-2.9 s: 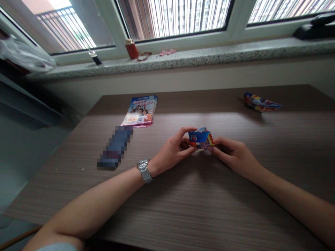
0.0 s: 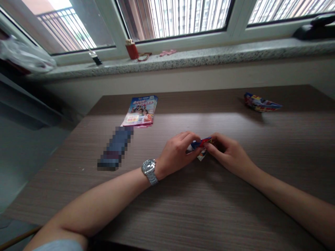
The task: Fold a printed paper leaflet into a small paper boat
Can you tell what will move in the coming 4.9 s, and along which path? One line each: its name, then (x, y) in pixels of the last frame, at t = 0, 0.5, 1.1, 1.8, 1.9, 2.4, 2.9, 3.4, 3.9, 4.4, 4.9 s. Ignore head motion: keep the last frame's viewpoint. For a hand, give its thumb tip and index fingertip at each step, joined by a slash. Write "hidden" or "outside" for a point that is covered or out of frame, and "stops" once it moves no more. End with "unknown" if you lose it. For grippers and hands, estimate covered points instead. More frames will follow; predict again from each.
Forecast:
partly folded colorful paper leaflet: (202, 147) (202, 147) (202, 148) (201, 148) (202, 148) (199, 134) (197, 137) (199, 146) (203, 151) (203, 151) (202, 146)
left hand: (202, 149)/(200, 144) (200, 148)/(199, 146) (202, 149)/(197, 144) (199, 147)/(199, 142) (198, 146)/(199, 142) (193, 142)/(196, 139) (190, 138)/(189, 133) (192, 144)/(195, 143) (194, 145)/(197, 142) (198, 153)/(200, 144) (198, 153)/(198, 140)
right hand: (205, 145)/(206, 148) (206, 144)/(205, 140) (211, 142)/(205, 142) (207, 145)/(206, 146) (208, 145)/(208, 146) (212, 146)/(208, 145) (207, 151)/(200, 149) (209, 147)/(207, 141) (212, 148)/(208, 145) (214, 147)/(205, 144) (211, 149)/(204, 140)

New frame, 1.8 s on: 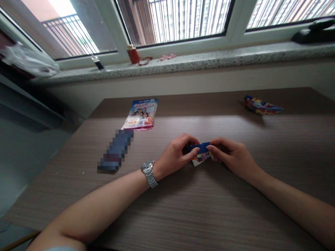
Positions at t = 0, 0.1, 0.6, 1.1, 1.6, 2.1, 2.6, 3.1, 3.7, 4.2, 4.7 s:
partly folded colorful paper leaflet: (202, 152) (203, 152) (199, 137) (198, 140) (199, 150) (204, 155) (204, 155) (202, 150) (202, 152) (205, 154) (207, 151)
left hand: (199, 151)/(200, 146) (198, 150)/(200, 146) (194, 146)/(197, 143) (191, 142)/(190, 136) (193, 148)/(196, 146) (195, 149)/(197, 146) (199, 157)/(201, 148) (199, 156)/(199, 144) (200, 154)/(199, 147) (200, 153)/(200, 152) (200, 153)/(200, 152)
right hand: (208, 148)/(207, 149) (209, 148)/(209, 149) (213, 150)/(208, 149) (208, 155)/(201, 153) (210, 151)/(208, 145) (214, 151)/(209, 149) (216, 151)/(206, 147) (212, 152)/(205, 144) (212, 152)/(206, 140) (206, 154)/(211, 143) (207, 153)/(206, 144)

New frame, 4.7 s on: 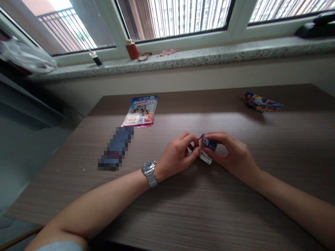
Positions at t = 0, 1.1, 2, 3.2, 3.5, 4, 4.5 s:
right hand: (207, 149)/(206, 140) (212, 150)/(203, 141) (205, 148)/(207, 150) (205, 149)/(206, 149) (207, 147)/(205, 148) (210, 142)/(209, 152) (207, 147)/(204, 148)

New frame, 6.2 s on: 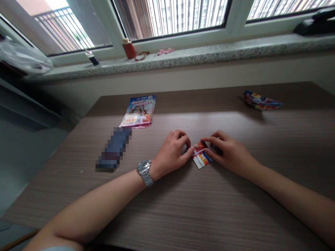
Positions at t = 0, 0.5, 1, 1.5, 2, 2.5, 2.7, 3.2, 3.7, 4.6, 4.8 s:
left hand: (194, 149)/(191, 148) (194, 149)/(191, 145) (195, 145)/(193, 141) (195, 146)/(193, 141) (195, 144)/(193, 142) (196, 144)/(193, 144) (196, 144)/(194, 145) (197, 145)/(196, 145) (196, 145)/(195, 144) (195, 144)/(193, 145) (195, 144)/(193, 146)
right hand: (206, 150)/(202, 142) (209, 148)/(208, 145) (210, 148)/(211, 138) (210, 146)/(211, 143) (210, 146)/(212, 144) (210, 146)/(211, 144) (210, 145)/(211, 144) (209, 147)/(211, 145) (210, 143)/(210, 145) stops

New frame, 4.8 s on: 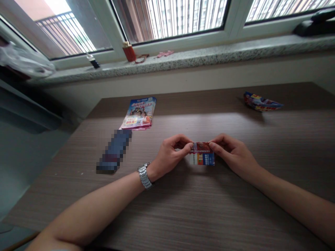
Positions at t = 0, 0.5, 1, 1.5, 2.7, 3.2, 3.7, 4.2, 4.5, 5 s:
left hand: (195, 146)/(192, 148) (193, 143)/(193, 144) (193, 143)/(191, 146) (199, 150)/(199, 148) (195, 146)/(193, 141) (193, 144)/(190, 141) (193, 144)/(189, 142) (194, 143)/(190, 144) stops
right hand: (209, 145)/(210, 148) (211, 144)/(212, 147) (210, 145)/(212, 150) (208, 148)/(209, 150) (207, 152)/(206, 152) (209, 146)/(208, 153) (207, 150)/(206, 150) (208, 147)/(206, 149) (210, 145)/(208, 151) (213, 144)/(204, 138)

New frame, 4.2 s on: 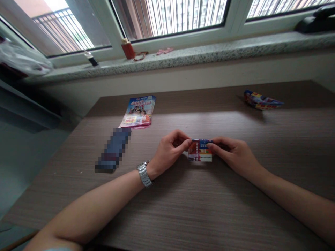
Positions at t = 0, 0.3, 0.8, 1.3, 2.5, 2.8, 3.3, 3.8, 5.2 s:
left hand: (194, 142)/(189, 143) (194, 144)/(190, 145) (192, 142)/(188, 144) (186, 142)/(183, 144) (196, 156)/(202, 146) (196, 161)/(203, 150) (195, 170)/(204, 153) (201, 173)/(207, 150) (189, 170)/(203, 153)
right hand: (208, 145)/(206, 148) (210, 143)/(208, 149) (212, 142)/(204, 136) (200, 166)/(195, 141) (199, 167)/(197, 138) (199, 166)/(197, 138) unknown

